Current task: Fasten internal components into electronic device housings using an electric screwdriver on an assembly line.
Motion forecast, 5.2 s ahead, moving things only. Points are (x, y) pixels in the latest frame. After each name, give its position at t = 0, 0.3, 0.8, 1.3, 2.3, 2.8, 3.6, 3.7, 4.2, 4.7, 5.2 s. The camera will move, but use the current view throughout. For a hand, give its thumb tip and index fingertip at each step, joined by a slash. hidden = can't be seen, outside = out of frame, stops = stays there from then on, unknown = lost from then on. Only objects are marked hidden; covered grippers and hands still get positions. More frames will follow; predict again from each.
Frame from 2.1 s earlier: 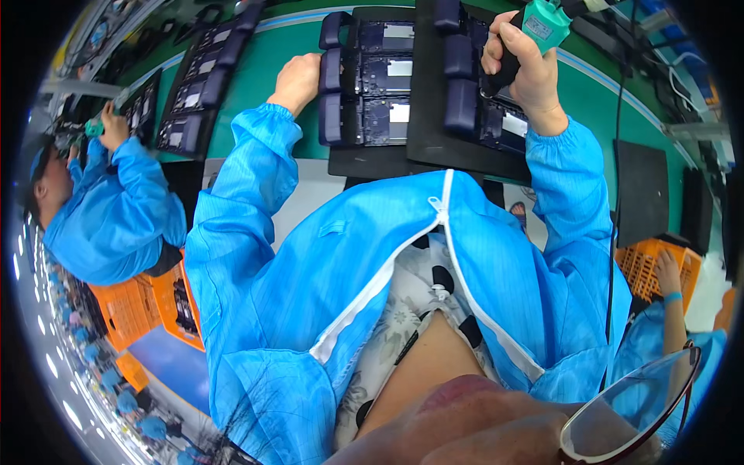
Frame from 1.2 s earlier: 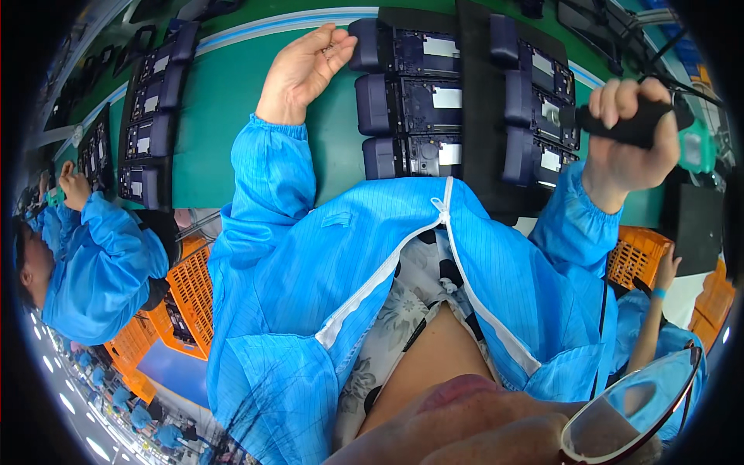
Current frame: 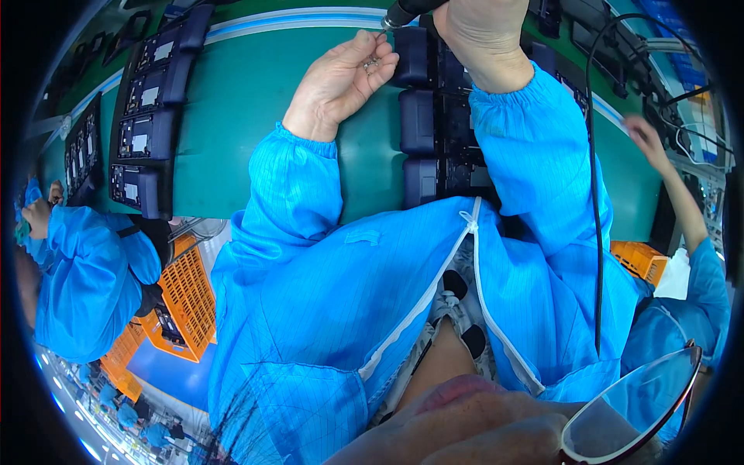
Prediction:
green and black electric screwdriver: (416, 7) (428, 4) (423, 6) (438, 4) (493, 26) (485, 27) (493, 5) (493, 5) (483, 11) (560, 81) (525, 90)
bunch of small metal screws: (372, 62) (384, 58) (381, 59) (389, 58) (367, 60) (368, 58) hidden hidden hidden (366, 59) hidden
left hand: (361, 31)/(381, 38) (378, 28)/(395, 34) (375, 30)/(389, 36) (384, 27)/(401, 36) (363, 29)/(376, 38) (363, 25)/(379, 36) (370, 25)/(397, 51) (371, 24)/(398, 51) (375, 28)/(399, 50) (354, 32)/(368, 37) (371, 35)/(378, 35)
right hand: outside outside outside outside outside outside outside outside outside (582, 38)/(545, 15) (535, 52)/(514, 43)

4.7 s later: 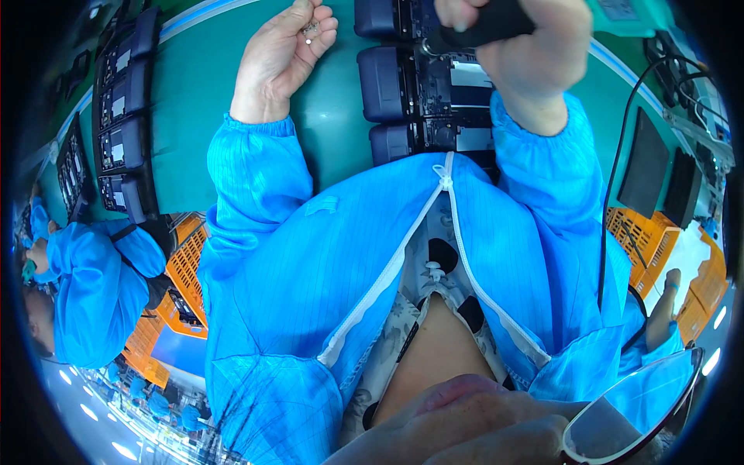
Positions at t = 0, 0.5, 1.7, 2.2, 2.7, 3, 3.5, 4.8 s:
green and black electric screwdriver: (517, 19) (472, 36) outside outside (566, 43) (568, 157) (521, 151) (633, 143)
black tray of navy device housings: (436, 81) (436, 81) (436, 81) (436, 81) (436, 81) (436, 81) (436, 81) (566, 156)
left hand: (292, 7)/(309, 8) (306, 7)/(314, 5) (302, 2)/(337, 29) (317, 6)/(347, 31) outside/(333, 15) (340, 7)/(323, 34) (356, 79)/(344, 104) (520, 122)/(515, 102)

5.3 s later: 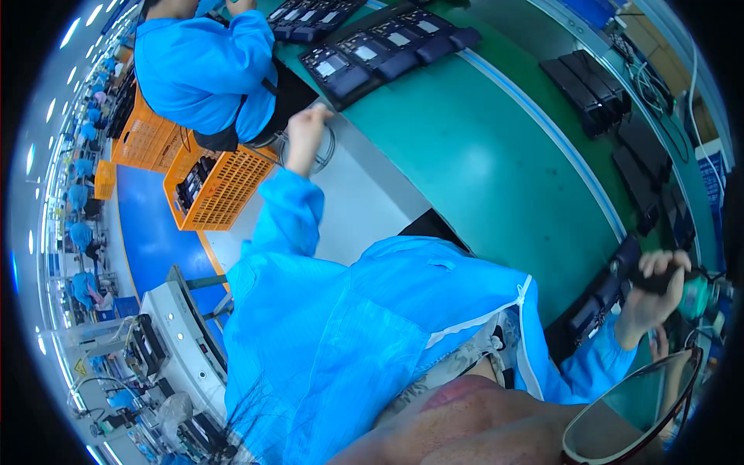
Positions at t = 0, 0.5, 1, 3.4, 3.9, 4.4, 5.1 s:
green and black electric screwdriver: (672, 286) (607, 160) (537, 52) (614, 265) (601, 289) (605, 307) (602, 303)
black tray of navy device housings: (384, 52) (386, 55) (418, 141) (502, 223) stops
bunch of small metal screws: hidden hidden hidden (484, 165) (508, 224) hidden hidden
left hand: (331, 108)/(337, 118) (348, 104)/(339, 120) (369, 220)/(353, 228) (497, 151)/(506, 158) (530, 207)/(527, 227) (532, 228)/(527, 255) (529, 235)/(522, 260)
right hand: (679, 273)/(676, 254) (608, 137)/(599, 125) (539, 34)/(539, 35) (666, 276)/(663, 255) (640, 296)/(637, 262) (648, 347)/(652, 292) (650, 330)/(648, 279)

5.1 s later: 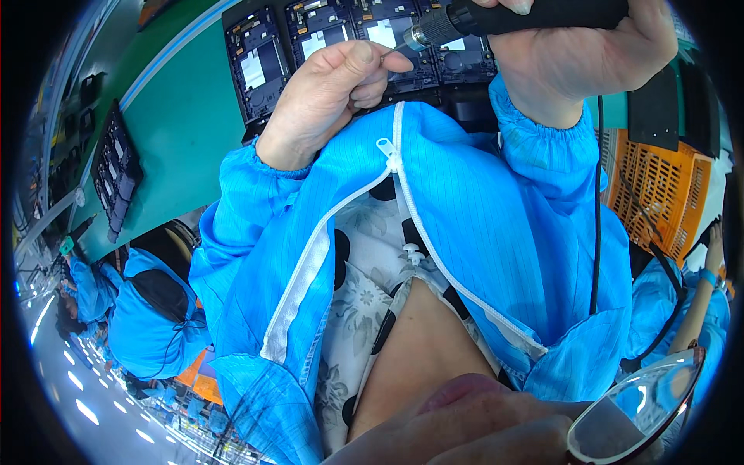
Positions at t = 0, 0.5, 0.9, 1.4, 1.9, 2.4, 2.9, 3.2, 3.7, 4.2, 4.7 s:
green and black electric screwdriver: (552, 12) (547, 12) (548, 14) (538, 13) (558, 32) (586, 79) (568, 72) (565, 62) (544, 2) outside outside
left hand: (365, 48)/(402, 71) (361, 45)/(380, 68) (365, 47)/(383, 71) (357, 44)/(382, 57) (376, 43)/(398, 47) (322, 33)/(348, 29) (311, 32)/(333, 32) (315, 25)/(341, 39) (338, 25)/(373, 53) (331, 3)/(359, 52) (331, 31)/(358, 76)

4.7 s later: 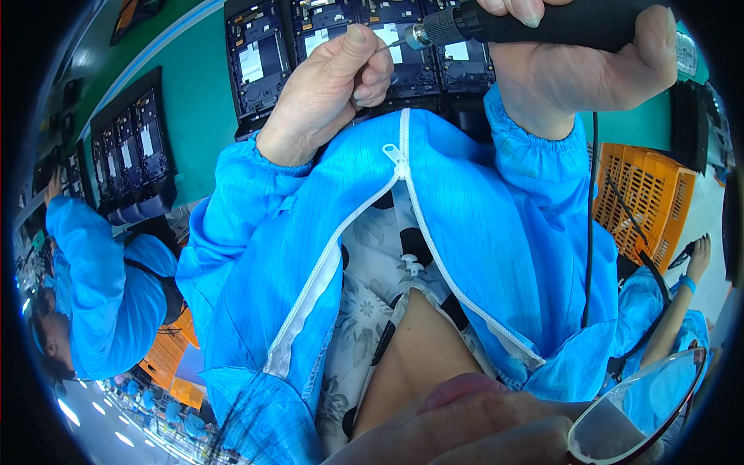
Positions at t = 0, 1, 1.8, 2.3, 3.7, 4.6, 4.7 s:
green and black electric screwdriver: (564, 21) (553, 79) (533, 68) (578, 50) (491, 38) (405, 54) (403, 56)
left hand: (356, 27)/(375, 78) (315, 34)/(340, 31) (315, 25)/(343, 32) (339, 32)/(374, 59) (286, 31)/(310, 25) (174, 57)/(194, 75) (171, 59)/(189, 82)

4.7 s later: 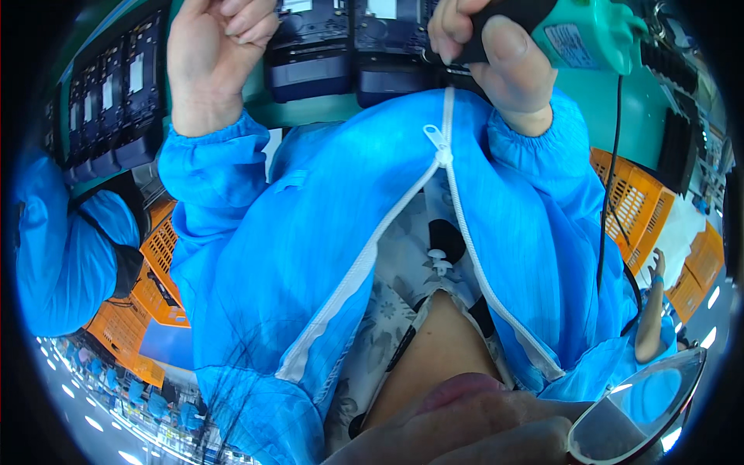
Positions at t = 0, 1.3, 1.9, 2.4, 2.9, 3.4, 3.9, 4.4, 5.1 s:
green and black electric screwdriver: (535, 30) hidden (556, 0) (513, 2) outside (641, 95) outside (140, 16) outside
black tray of navy device housings: (425, 35) (425, 35) (425, 35) (425, 35) (420, 21) (533, 25) (554, 27) stops
black tray of navy device housings: (114, 100) (114, 100) (114, 100) (114, 100) (114, 100) (114, 100) (138, 74) (153, 79) (270, 16)
left hand: outside outside outside/(297, 18) (325, 5)/(297, 19) (329, 2)/(299, 16) (496, 32)/(472, 15) (67, 67)/(76, 74) (85, 97)/(84, 116) (167, 32)/(165, 52)

